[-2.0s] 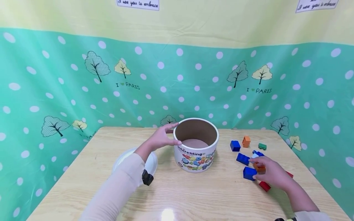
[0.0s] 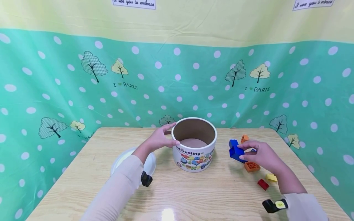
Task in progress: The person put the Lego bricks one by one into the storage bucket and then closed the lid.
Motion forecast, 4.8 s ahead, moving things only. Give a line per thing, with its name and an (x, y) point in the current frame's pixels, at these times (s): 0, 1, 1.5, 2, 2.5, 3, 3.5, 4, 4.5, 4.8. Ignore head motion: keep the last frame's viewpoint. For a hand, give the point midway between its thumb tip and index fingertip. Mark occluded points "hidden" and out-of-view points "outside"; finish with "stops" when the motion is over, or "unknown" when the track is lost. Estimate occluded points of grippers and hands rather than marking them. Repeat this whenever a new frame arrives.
large blue brick: (237, 154) (224, 130) (216, 124) (209, 120) (201, 119) (198, 120) hidden hidden hidden hidden
right hand: (238, 153) (225, 129) (216, 123) (209, 118) (201, 117) (198, 116) (202, 115) (212, 120) (218, 124) (224, 129)

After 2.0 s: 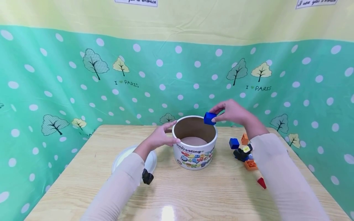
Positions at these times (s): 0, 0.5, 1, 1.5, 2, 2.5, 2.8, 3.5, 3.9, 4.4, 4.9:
large blue brick: (210, 118) (202, 117) (199, 118) hidden hidden hidden hidden hidden hidden hidden hidden
right hand: (210, 117) (202, 115) (199, 115) (204, 113) (213, 118) (219, 123) (225, 128) (235, 140) (244, 148) (253, 158) (258, 168)

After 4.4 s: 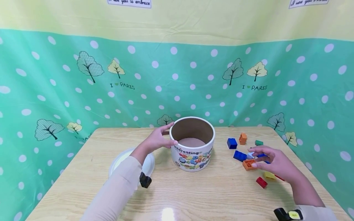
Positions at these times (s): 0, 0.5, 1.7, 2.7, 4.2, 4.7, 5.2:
small red brick: (262, 182) (262, 182) (260, 181) (249, 167) (222, 130) (213, 123) (205, 121)
right hand: (250, 158) (255, 168) (259, 182) (248, 169) (221, 130) (211, 124) (203, 122)

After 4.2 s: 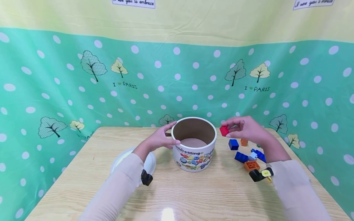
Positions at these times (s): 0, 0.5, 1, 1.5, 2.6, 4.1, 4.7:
small red brick: (224, 130) (215, 124) (207, 121) (200, 120) (189, 146) stops
right hand: (223, 131) (213, 125) (205, 123) (198, 121) (196, 118) (220, 131) (230, 141)

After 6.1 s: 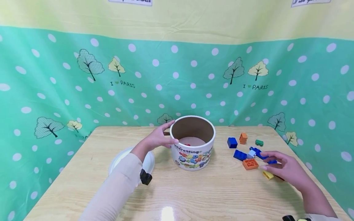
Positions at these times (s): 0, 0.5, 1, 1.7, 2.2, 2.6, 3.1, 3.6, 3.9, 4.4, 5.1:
small yellow brick: (268, 175) (268, 175) (268, 175) (261, 175) (259, 175) (259, 175) (258, 174) (254, 168) (251, 162) (239, 147) (226, 132)
right hand: (262, 161) (274, 169) (271, 175) (260, 174) (257, 175) (256, 176) (258, 176) (253, 169) (251, 163) (239, 148) (225, 133)

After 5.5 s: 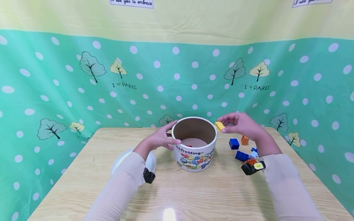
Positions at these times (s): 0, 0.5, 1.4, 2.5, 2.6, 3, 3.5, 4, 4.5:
small yellow brick: (220, 126) (213, 121) (201, 118) (184, 143) stops
right hand: (218, 127) (212, 122) (199, 119) (200, 119) (201, 119) (211, 123) (222, 128) (234, 136) (244, 145)

